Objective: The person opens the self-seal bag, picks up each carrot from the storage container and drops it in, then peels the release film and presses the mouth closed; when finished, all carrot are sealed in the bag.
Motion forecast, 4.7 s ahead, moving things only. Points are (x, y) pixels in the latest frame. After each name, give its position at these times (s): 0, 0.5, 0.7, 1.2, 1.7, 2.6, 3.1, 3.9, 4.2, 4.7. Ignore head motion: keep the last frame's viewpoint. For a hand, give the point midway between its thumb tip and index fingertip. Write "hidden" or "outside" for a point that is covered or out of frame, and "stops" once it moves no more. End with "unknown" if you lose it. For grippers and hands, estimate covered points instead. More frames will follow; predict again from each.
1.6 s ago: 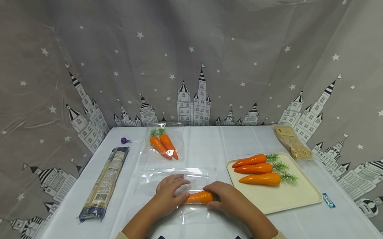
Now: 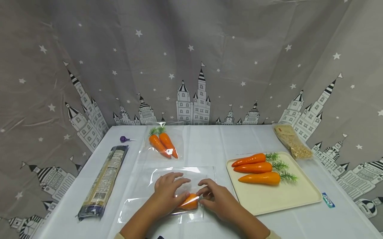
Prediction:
right hand: (191, 193) (190, 195) (196, 191) (213, 183) (228, 177) (254, 173) (259, 176) stops

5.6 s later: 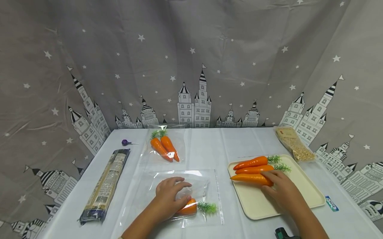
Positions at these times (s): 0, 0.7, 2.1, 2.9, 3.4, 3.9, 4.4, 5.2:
orange toy carrot with green top: (253, 179) (238, 182) (207, 187) (198, 188) (196, 189) (195, 192) (193, 193) (188, 193)
right hand: (253, 179) (238, 181) (208, 186) (198, 187) (196, 189) (194, 193) (196, 193) (197, 194)

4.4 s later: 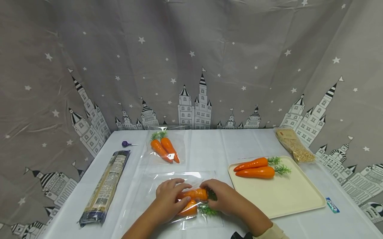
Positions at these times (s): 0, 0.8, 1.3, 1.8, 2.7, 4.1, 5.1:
orange toy carrot with green top: (184, 210) (184, 210) (184, 210) (184, 198) (181, 199) (185, 195) (195, 196)
orange toy carrot with green top: (193, 195) (189, 194) (189, 194) (186, 182) (189, 182) (183, 179) (181, 173)
clear self-seal plastic bag: (168, 200) (168, 200) (168, 201) (169, 200) (175, 195) (178, 191) (184, 192)
left hand: (185, 193) (185, 193) (184, 193) (178, 182) (182, 175) (171, 164) (169, 163)
right hand: (196, 194) (197, 196) (207, 183) (193, 225) (189, 204) (198, 197) (210, 184)

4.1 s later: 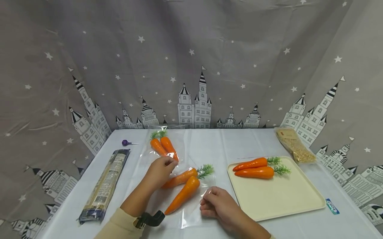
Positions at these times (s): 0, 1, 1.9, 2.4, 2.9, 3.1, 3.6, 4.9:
orange toy carrot with green top: (184, 194) (193, 195) (186, 203) stops
orange toy carrot with green top: (181, 179) (180, 173) (180, 173) (181, 173) (182, 172) (182, 172) (188, 168) (206, 164)
clear self-seal plastic bag: (176, 191) (182, 191) (179, 197) stops
right hand: (196, 196) (208, 184) (211, 176) (197, 158) (184, 166) (183, 168) (191, 161) (209, 156)

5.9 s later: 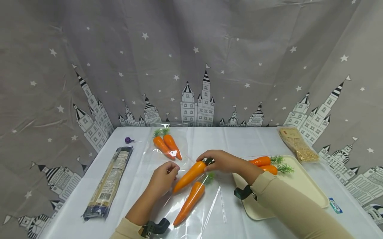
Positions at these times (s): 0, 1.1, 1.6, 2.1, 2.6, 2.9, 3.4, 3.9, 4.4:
orange toy carrot with green top: (190, 202) (190, 202) (190, 202) (190, 202) (196, 198) (203, 195) (211, 188) (215, 180) (217, 182)
orange toy carrot with green top: (190, 176) (182, 188) (182, 188) (182, 188) (186, 184) (187, 188) (194, 185) (198, 178) (200, 181)
clear self-seal plastic bag: (184, 196) (184, 198) (183, 197) (184, 198) (189, 194) (193, 191) (199, 182) (204, 176) (205, 176)
left hand: (172, 169) (174, 170) (174, 170) (173, 170) (171, 166) (169, 162) stops
right hand: (194, 166) (200, 168) (213, 192) (208, 192) (211, 178) (215, 173) (223, 165) (226, 164) (227, 161)

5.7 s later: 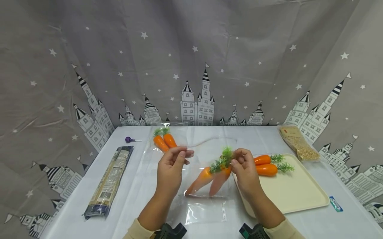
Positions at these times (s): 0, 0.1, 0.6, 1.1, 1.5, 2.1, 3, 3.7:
orange toy carrot with green top: (219, 180) (219, 180) (215, 183) (206, 191) stops
orange toy carrot with green top: (200, 181) (200, 181) (198, 188) (194, 196) (193, 197) (193, 199) (194, 202) (195, 202)
clear self-seal plastic bag: (206, 173) (206, 173) (204, 176) (199, 184) (197, 186) stops
left hand: (180, 150) (180, 150) (183, 151) (183, 150) (184, 151) (187, 153) (188, 155) (190, 156)
right hand: (226, 156) (226, 155) (221, 145) (189, 154) (182, 151) (185, 152) (187, 153) (190, 151)

